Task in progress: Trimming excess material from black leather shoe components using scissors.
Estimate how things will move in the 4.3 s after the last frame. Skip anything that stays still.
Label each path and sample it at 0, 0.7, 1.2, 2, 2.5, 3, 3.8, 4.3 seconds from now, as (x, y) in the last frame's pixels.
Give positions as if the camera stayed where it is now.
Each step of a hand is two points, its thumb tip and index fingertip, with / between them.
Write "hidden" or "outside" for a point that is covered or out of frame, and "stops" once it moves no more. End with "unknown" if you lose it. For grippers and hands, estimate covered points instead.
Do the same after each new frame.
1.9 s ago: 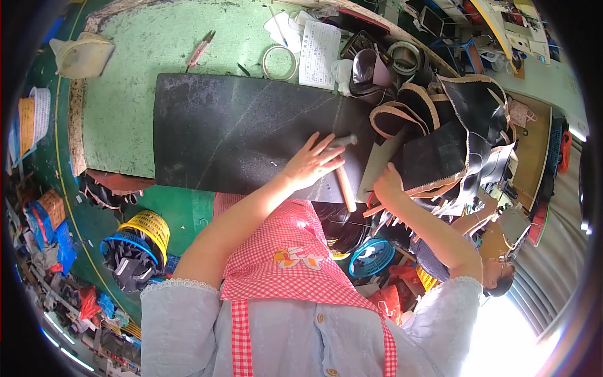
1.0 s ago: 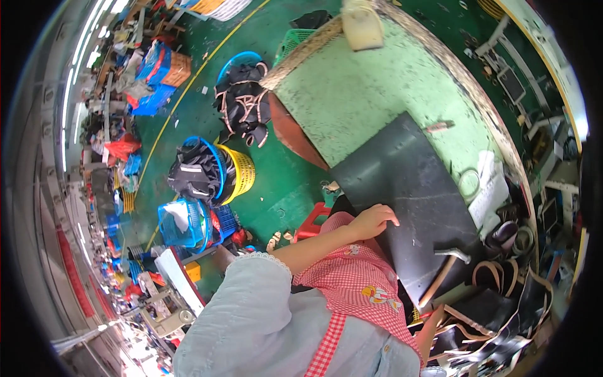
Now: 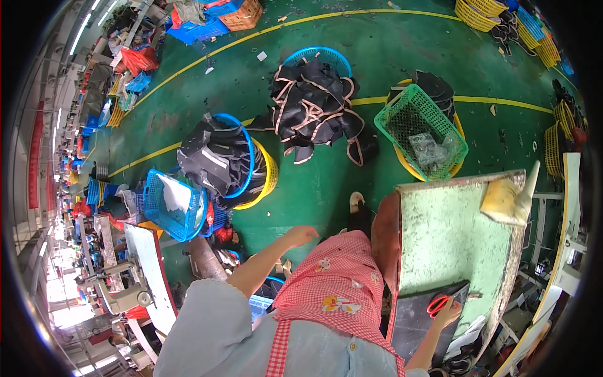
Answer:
round blue plastic basket: (318, 66) (318, 66) (318, 66) (318, 66) (352, 90) (329, 78) (310, 157) (339, 177)
pile of linked black leather pieces: (314, 108) (314, 108) (314, 108) (304, 107) (317, 139) (292, 123) (293, 137) (313, 137)
black leather boot upper: hidden (259, 128) (259, 128) (254, 124) (164, 110) (68, 117) (212, 58) (256, 47)
left hand: (311, 239)/(316, 235) (275, 171)/(276, 168) (264, 134)/(267, 143) (253, 119)/(250, 121) (140, 96)/(143, 95) (59, 124)/(60, 116) (192, 40)/(203, 38) (249, 30)/(250, 33)
right hand: (452, 300)/(454, 303) (348, 183)/(355, 182) (368, 102)/(368, 104) (337, 121)/(337, 122) (333, 116)/(340, 119) (319, 87)/(325, 86) (301, 166)/(311, 159) (308, 180)/(314, 178)

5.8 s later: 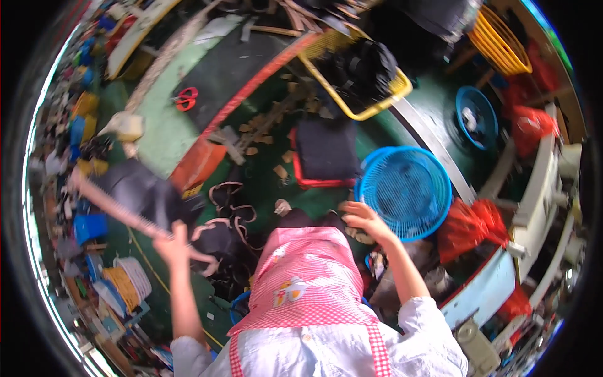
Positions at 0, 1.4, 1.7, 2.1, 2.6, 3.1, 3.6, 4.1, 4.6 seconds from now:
red-handled scissors: (185, 98) (185, 98) (185, 98) (185, 98) (185, 98) (189, 107) (212, 100) (181, 106) (106, 63)
black leather boot upper: (137, 198) (246, 76) (176, 49) (167, 49) (156, 84) (156, 84) (156, 84) (156, 84) hidden
black leather boot upper: hidden (232, 163) (229, 161) (198, 141) (218, 147) (231, 152) (233, 153) (228, 156) (161, 85)
left hand: (178, 220)/(174, 239) (188, 167)/(197, 162) (182, 142)/(191, 139) (153, 130)/(151, 135) (176, 131)/(177, 141) (187, 140)/(191, 149) (188, 146)/(193, 153) (181, 148)/(186, 152) (177, 157)/(174, 149)
right hand: (351, 220)/(351, 204) (239, 39)/(238, 37) (160, 26)/(161, 31) (163, 19)/(162, 17) (226, 82)/(226, 84) (209, 98)/(201, 95) (233, 100)/(230, 96) (190, 115)/(203, 108) (115, 79)/(116, 76)

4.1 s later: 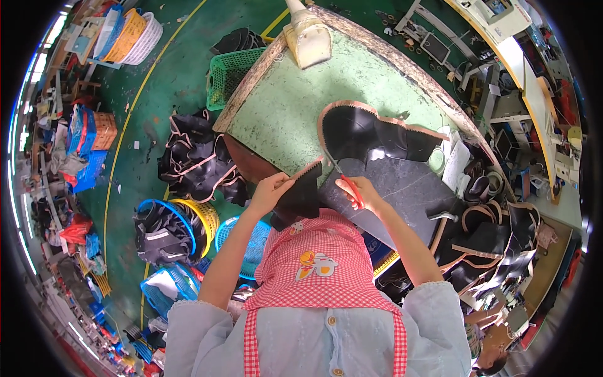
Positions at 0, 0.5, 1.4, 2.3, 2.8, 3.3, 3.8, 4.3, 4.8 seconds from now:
red-handled scissors: (349, 185) (457, 168) (457, 185) (393, 187) (501, 152) (361, 196) (309, 209) (234, 169) (451, 96)
black leather boot upper: (300, 196) (384, 133) (385, 129) (385, 129) hidden hidden hidden hidden hidden
black leather boot upper: hidden hidden (315, 185) (342, 168) (420, 143) (386, 137) (386, 137) (386, 137) hidden
black leather boot upper: hidden hidden hidden hidden (301, 199) (329, 186) (239, 189) (235, 169) (335, 83)
left hand: (292, 182)/(289, 185) (278, 197)/(287, 174) (335, 158)/(326, 161) (273, 125)/(295, 115) (329, 192)/(321, 196) (330, 184)/(319, 190) (220, 166)/(241, 164) (159, 180)/(157, 155) (242, 201)/(233, 182)
right hand: (338, 180)/(348, 195) (405, 162)/(414, 123) (459, 179)/(451, 183) (346, 208)/(353, 173) (490, 140)/(492, 144) (349, 198)/(356, 207) (296, 229)/(295, 185) (228, 178)/(234, 152) (398, 22)/(369, 2)

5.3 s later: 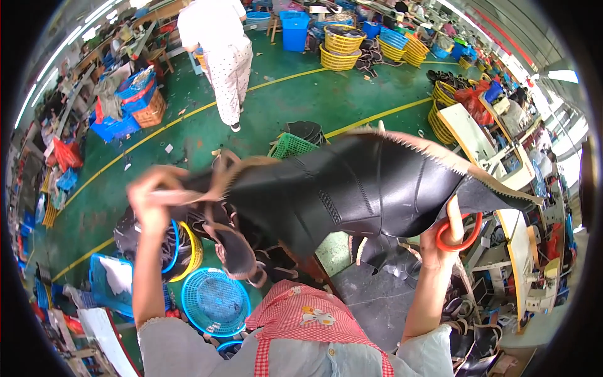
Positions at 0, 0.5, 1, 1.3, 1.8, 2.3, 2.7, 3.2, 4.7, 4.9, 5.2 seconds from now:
red-handled scissors: (462, 229) (457, 234) (459, 285) (373, 301) (380, 279) (499, 265) (470, 289) (379, 295) (515, 261) (497, 274) (405, 303)
black leather boot upper: (367, 188) (370, 186) (418, 261) (412, 258) (412, 258) (412, 258) (412, 258) hidden hidden hidden hidden
black leather boot upper: (193, 188) (187, 144) (324, 255) (333, 271) (340, 242) (432, 259) (417, 295) (413, 264) (413, 264) (413, 264) hidden
black leather boot upper: hidden hidden hidden hidden hidden (332, 276) (348, 286) (343, 271) (457, 228) (471, 254) (416, 292)
left hand: (176, 181)/(176, 191) (163, 125)/(176, 137) (335, 248)/(335, 251) (335, 255)/(329, 257) (350, 228)/(345, 228) (327, 276)/(339, 271) (352, 278)/(346, 276) (347, 261)/(343, 259) (342, 256)/(343, 256) (356, 270)/(349, 268) (358, 255)/(349, 257)
right hand: (454, 199)/(447, 179) (453, 206)/(453, 192) (454, 275)/(453, 278) (373, 298)/(362, 300) (366, 282)/(366, 273) (479, 252)/(485, 262) (467, 284)/(463, 284) (376, 291)/(371, 303) (488, 243)/(500, 253) (491, 262)/(491, 269) (406, 301)/(395, 303)

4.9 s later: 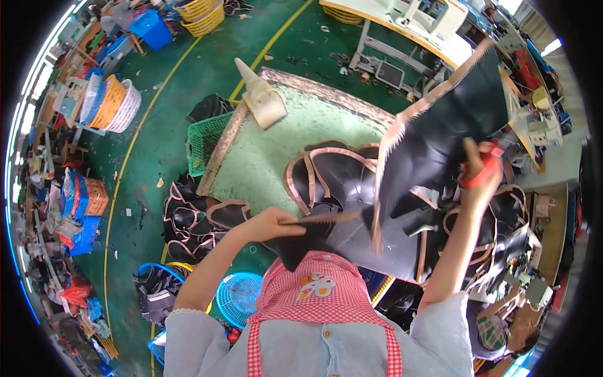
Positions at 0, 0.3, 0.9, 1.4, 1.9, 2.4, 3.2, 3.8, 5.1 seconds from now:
red-handled scissors: (487, 160) (389, 230) (334, 230) (518, 195) (348, 248) (329, 225) (346, 232) (385, 172) (348, 236)
black leather boot upper: (438, 141) (400, 207) stops
black leather boot upper: (301, 238) (300, 223) (312, 211) (417, 156) (369, 176) (369, 176) (369, 176) hidden hidden
black leather boot upper: hidden hidden hidden (285, 237) (301, 233) (245, 211) (316, 210) (309, 157) (379, 177)
left hand: (300, 233)/(297, 231) (298, 211)/(294, 216) (304, 194)/(299, 198) (290, 237)/(289, 229) (300, 229)/(291, 228) (253, 204)/(249, 195) (305, 228)/(295, 228) (233, 212)/(235, 189) (311, 215)/(301, 214)
right hand: (471, 146)/(475, 155) (386, 229)/(378, 232) (314, 246)/(316, 226) (498, 162)/(499, 151) (342, 246)/(343, 250) (309, 253)/(311, 234) (334, 241)/(343, 234) (378, 157)/(348, 150) (331, 259)/(330, 242)

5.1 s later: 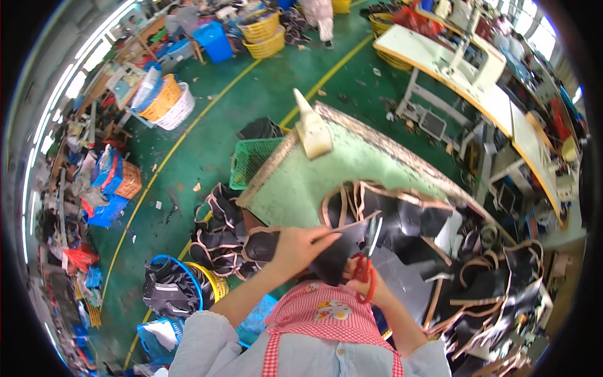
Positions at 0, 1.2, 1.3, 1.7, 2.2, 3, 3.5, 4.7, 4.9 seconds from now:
red-handled scissors: (366, 264) (500, 178) (474, 167) (449, 138) (424, 175) (535, 223) (572, 232) (343, 233) (333, 234)
black leather boot upper: (337, 250) (399, 189) (384, 191) (338, 171) (305, 188) (478, 199) (447, 193) (403, 211) (403, 211)
black leather boot upper: hidden (298, 260) (284, 262) (232, 267) (199, 258) (302, 250) (295, 244) (310, 206) (297, 220)
left hand: (336, 238)/(328, 236) (303, 264)/(301, 237) (280, 263)/(282, 237) (204, 264)/(209, 248) (170, 261)/(186, 245) (204, 214)/(205, 190) (306, 256)/(293, 254) (324, 176)/(318, 210) (289, 140)/(310, 155)
right hand: (347, 282)/(348, 267) (473, 170)/(479, 152) (450, 160)/(462, 149) (413, 137)/(416, 118) (380, 165)/(396, 139) (523, 188)/(526, 170) (557, 197)/(558, 180) (313, 258)/(328, 236) (308, 240)/(325, 229)

